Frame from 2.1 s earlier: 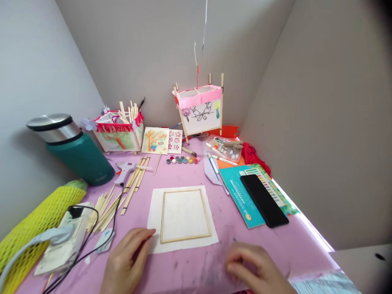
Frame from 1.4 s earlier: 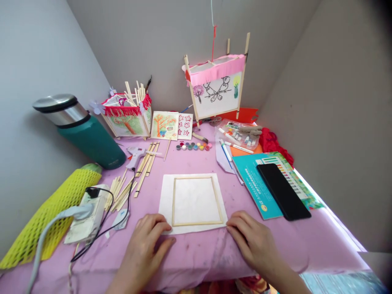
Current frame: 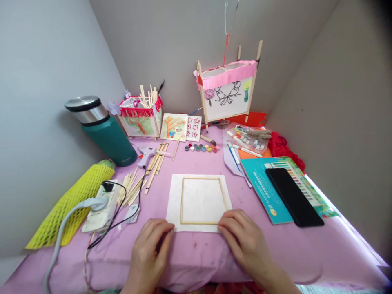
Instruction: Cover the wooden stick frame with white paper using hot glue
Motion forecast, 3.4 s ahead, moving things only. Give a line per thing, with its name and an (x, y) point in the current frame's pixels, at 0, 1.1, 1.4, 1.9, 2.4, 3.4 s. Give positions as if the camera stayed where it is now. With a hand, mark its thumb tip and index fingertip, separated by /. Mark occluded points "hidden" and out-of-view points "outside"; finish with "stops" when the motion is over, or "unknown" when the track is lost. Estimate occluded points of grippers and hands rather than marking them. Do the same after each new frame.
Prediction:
lilac hot glue gun: (146, 155) (145, 151) (145, 146) (177, 196) (213, 227) (214, 224)
left hand: (169, 232)/(174, 229) (153, 158)/(147, 159) (150, 156)/(144, 157) (173, 207)/(177, 206) (211, 228)/(214, 247) (215, 225)/(213, 234)
right hand: (224, 225)/(219, 228) (228, 217)/(222, 217) (227, 221)/(221, 221) (253, 205)/(248, 210) (246, 209)/(243, 216) (245, 210)/(242, 216)

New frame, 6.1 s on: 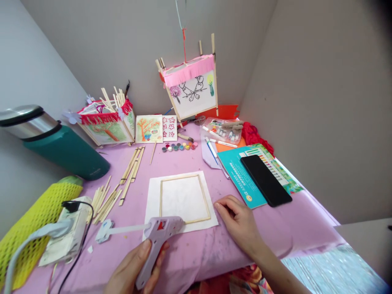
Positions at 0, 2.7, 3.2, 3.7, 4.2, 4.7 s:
lilac hot glue gun: hidden hidden (123, 247) (116, 167) (118, 178) (118, 178)
right hand: (218, 204)/(217, 211) (217, 206)/(216, 211) (216, 206)/(216, 211) (216, 207)/(216, 213) (211, 229)/(207, 230) (206, 225)/(205, 226)

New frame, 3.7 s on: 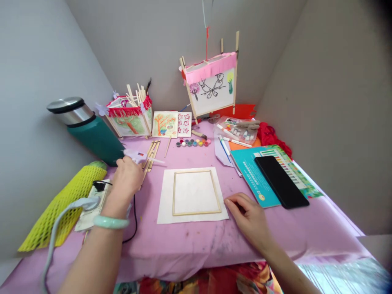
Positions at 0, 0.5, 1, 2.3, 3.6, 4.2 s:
lilac hot glue gun: (136, 156) (138, 165) stops
left hand: (141, 164)/(131, 160) (183, 221)/(185, 219) (189, 221)/(193, 221) (192, 213)/(196, 212) (192, 210)/(194, 213) (193, 209)/(195, 212)
right hand: (228, 201)/(227, 207) (222, 221)/(218, 222) (217, 216)/(216, 217) (204, 213)/(203, 214) (213, 214)/(208, 213) (213, 234)/(201, 221)

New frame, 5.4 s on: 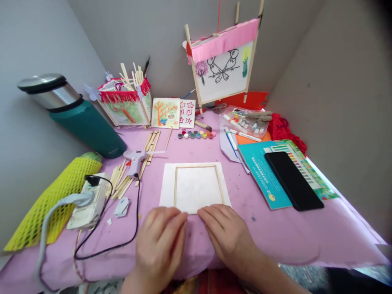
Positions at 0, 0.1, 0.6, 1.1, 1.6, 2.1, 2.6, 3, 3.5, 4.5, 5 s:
square wooden stick frame: (198, 188) (198, 188) (198, 188) (198, 188) (198, 188) (198, 188) (198, 188) (198, 188) (198, 188) (195, 185) (191, 179)
left hand: (180, 222)/(191, 212) (183, 239)/(198, 226) (184, 234)/(194, 217) (186, 223)/(192, 210) (187, 224)/(191, 209) (192, 221)/(199, 210) (192, 221)/(198, 209) (188, 221)/(190, 209) (163, 211)/(162, 201) (158, 186)/(162, 185) (187, 151)/(183, 145)
right hand: (208, 223)/(198, 214) (207, 223)/(197, 214) (206, 223)/(196, 214) (206, 219)/(196, 213) (245, 203)/(233, 196) (221, 213)/(213, 212) (219, 210)/(211, 212) (232, 210)/(227, 199) (243, 196)/(239, 189) (226, 164)/(222, 166) (225, 202)/(219, 198)

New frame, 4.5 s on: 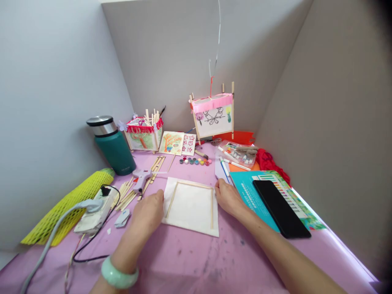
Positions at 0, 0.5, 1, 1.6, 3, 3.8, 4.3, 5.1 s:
square wooden stick frame: (190, 205) (187, 198) (188, 200) (188, 200) (187, 199) (187, 194) stops
white paper sheet: (190, 206) (186, 200) (188, 201) (188, 200) (188, 199) (187, 195) stops
left hand: (158, 199)/(161, 201) (185, 172)/(183, 168) (164, 198)/(169, 195) (164, 192)/(172, 186) (162, 226)/(171, 220) (202, 212)/(204, 211) stops
right hand: (218, 187)/(216, 188) (215, 220)/(210, 217) (210, 181)/(207, 183) (209, 186)/(204, 180) (216, 222)/(205, 220) (208, 194)/(210, 198) stops

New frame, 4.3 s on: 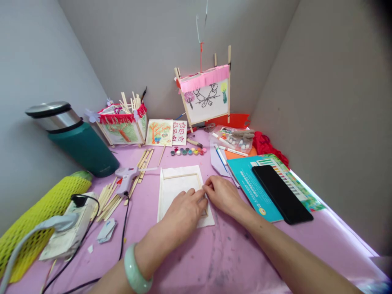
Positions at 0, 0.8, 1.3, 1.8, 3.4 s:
right hand: (207, 186)/(207, 188) (207, 186)/(206, 189) (205, 177)/(204, 178) (204, 173)/(203, 174) (212, 197)/(211, 201)

